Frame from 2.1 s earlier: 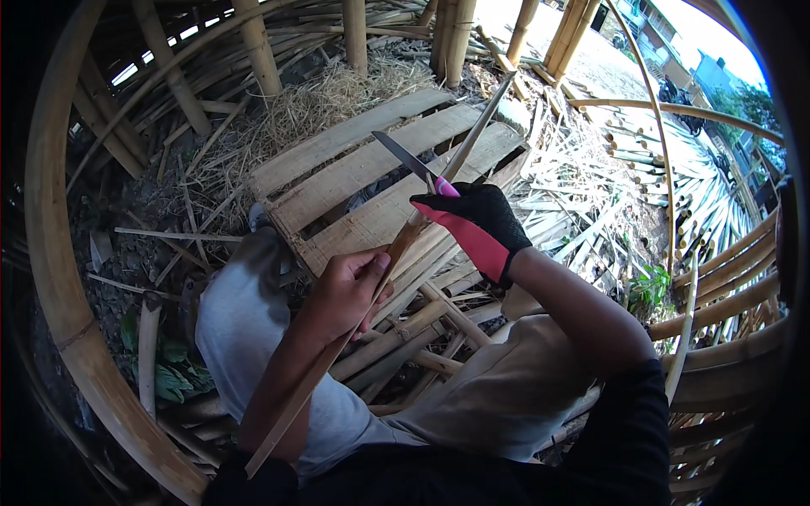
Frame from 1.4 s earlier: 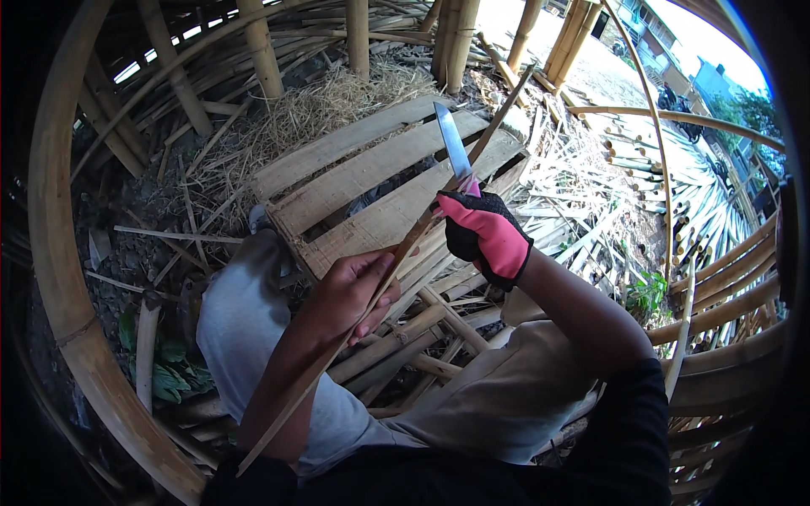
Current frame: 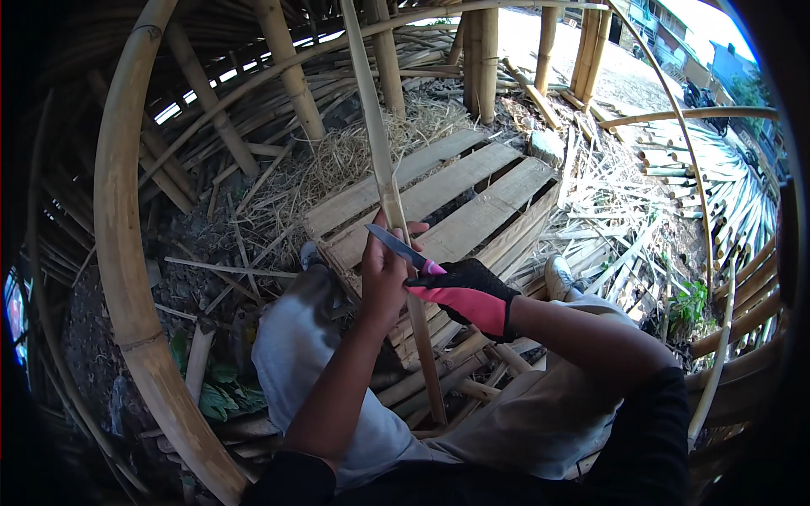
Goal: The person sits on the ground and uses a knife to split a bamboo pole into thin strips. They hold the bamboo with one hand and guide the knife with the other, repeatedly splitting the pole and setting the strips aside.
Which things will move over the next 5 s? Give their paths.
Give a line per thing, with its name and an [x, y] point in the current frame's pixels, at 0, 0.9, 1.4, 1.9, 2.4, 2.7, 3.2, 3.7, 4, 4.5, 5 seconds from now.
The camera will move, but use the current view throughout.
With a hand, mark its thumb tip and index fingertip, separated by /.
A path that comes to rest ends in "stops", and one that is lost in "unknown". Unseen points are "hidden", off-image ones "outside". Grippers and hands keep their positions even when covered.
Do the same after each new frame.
long thin bamboo strip: [394, 215] [383, 152] [449, 200] [494, 288] [414, 340] [356, 363] [363, 336] [376, 265] [381, 236] [392, 270] [374, 310]
knife with pink handle: [415, 258] [568, 193] [604, 202] [553, 207] [502, 230] [468, 204] [390, 279] [451, 198] [476, 165] [444, 199] [404, 258]
left hand: [399, 233]/[392, 205] [408, 223]/[425, 170] [499, 196]/[484, 203] [473, 345]/[468, 331] [394, 396]/[403, 393] [347, 426]/[363, 418] [353, 362]/[343, 379] [550, 287]/[540, 264] [599, 365]/[576, 361] [411, 335]/[381, 262] [322, 387]/[333, 388]
right hand: [414, 288]/[430, 303] [572, 195]/[570, 184] [606, 201]/[604, 193] [565, 202]/[561, 189] [510, 228]/[505, 216] [488, 224]/[492, 216] [415, 280]/[403, 263] [482, 169]/[484, 150] [483, 183]/[480, 171] [462, 227]/[451, 219] [413, 273]/[435, 275]

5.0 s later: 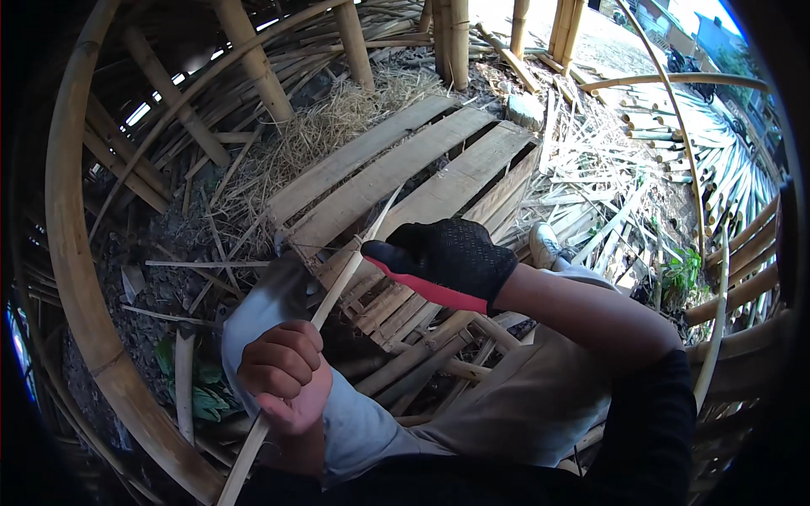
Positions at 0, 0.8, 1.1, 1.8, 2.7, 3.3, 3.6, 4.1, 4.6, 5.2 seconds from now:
long thin bamboo strip: [324, 310] [303, 342] [289, 313] [307, 316] [313, 308] [308, 298] [299, 305] [308, 306] [308, 302] [325, 299]
knife with pink handle: [364, 243] [356, 287] [344, 275] [342, 267] [372, 233] [358, 268] [354, 255] [369, 247] [423, 128] [369, 205]
left hand: [268, 402]/[294, 394] [189, 504]/[236, 489] [213, 409]/[251, 409] [256, 433]/[282, 414] [261, 408]/[293, 403] [229, 360]/[274, 382] [217, 364]/[263, 388] [223, 376]/[274, 393] [226, 375]/[270, 394] [233, 375]/[280, 393]
right hand: [374, 260]/[403, 258] [397, 304]/[398, 285] [388, 301]/[379, 282] [366, 288]/[387, 275] [397, 237]/[407, 216] [381, 253]/[400, 254] [381, 246]/[377, 221] [394, 228]/[406, 219] [434, 125]/[437, 191] [368, 241]/[406, 217]

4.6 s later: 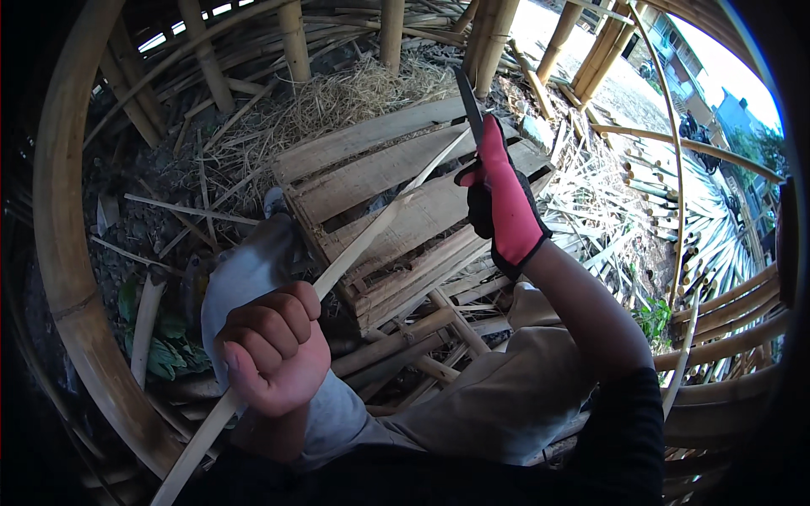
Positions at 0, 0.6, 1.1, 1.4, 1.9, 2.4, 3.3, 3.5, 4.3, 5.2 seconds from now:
long thin bamboo strip: [337, 271] [344, 271] [361, 276] [361, 274] [357, 278] [370, 283] [351, 288] [351, 267] hidden [345, 273]
knife with pink handle: [476, 124] [398, 184] [394, 178] [413, 163] [434, 154] [455, 156] [555, 102] [578, 135] [525, 125] [471, 188]
left hand: [226, 344]/[267, 369] [236, 345]/[279, 369] [268, 377]/[299, 382] [270, 373]/[298, 380] [262, 371]/[291, 382] [274, 402]/[294, 395] [236, 453]/[270, 428] [242, 441]/[272, 419] unknown
right hand: [490, 125]/[469, 188] [391, 219]/[428, 205] [403, 187]/[429, 208] [400, 189]/[422, 211] [412, 180]/[409, 194] [432, 195]/[435, 202] [522, 127]/[522, 141] [556, 149]/[547, 157] [547, 111]/[508, 144] [495, 200]/[493, 196]

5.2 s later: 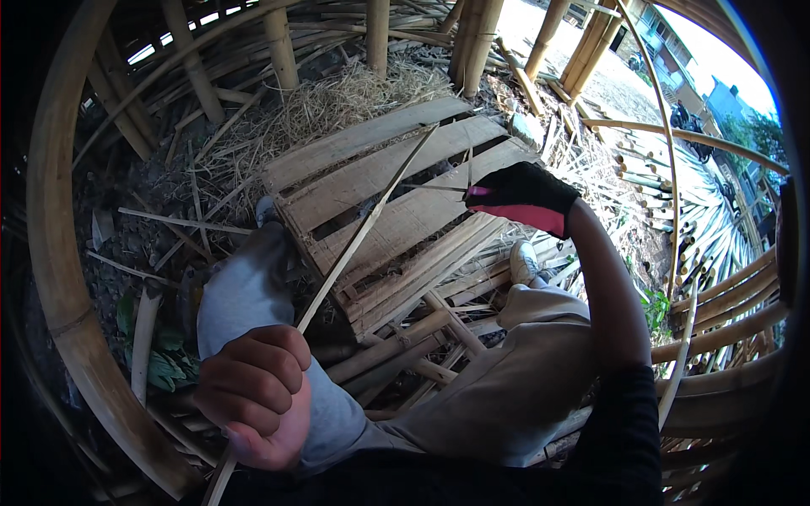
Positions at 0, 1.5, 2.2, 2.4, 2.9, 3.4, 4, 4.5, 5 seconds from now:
long thin bamboo strip: [329, 282] [338, 279] [349, 289] [365, 300] [359, 289] [347, 308] [335, 304] [329, 311] [309, 326]
knife with pink handle: [458, 190] [462, 171] [390, 208] [381, 182] [360, 193] [365, 283] [361, 270] [351, 255] [357, 258]
left hand: [233, 431]/[266, 420] [222, 440]/[261, 430] [283, 476]/[284, 444] [333, 483]/[301, 448] [293, 413]/[316, 387] [287, 419]/[316, 409] [261, 404]/[296, 406] [255, 429]/[292, 418] [205, 479]/[264, 458]
right hand: [483, 200]/[481, 197] [474, 190]/[476, 193] [402, 232]/[404, 199] [401, 199]/[405, 183] [386, 226]/[382, 204] [395, 303]/[395, 282] [397, 284]/[385, 268] [376, 270]/[388, 254] [381, 286]/[396, 264]

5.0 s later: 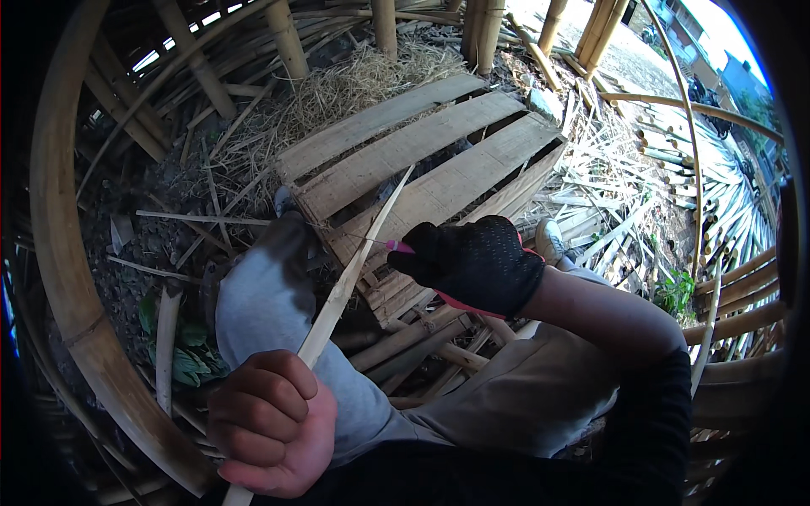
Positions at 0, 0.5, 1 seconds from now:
long thin bamboo strip: [329, 316] [319, 329] [377, 325]
knife with pink handle: [380, 243] [372, 261] [403, 223]
left hand: [221, 475]/[283, 451] outside outside
right hand: [405, 270]/[421, 247] [407, 287]/[433, 270] [431, 253]/[438, 237]

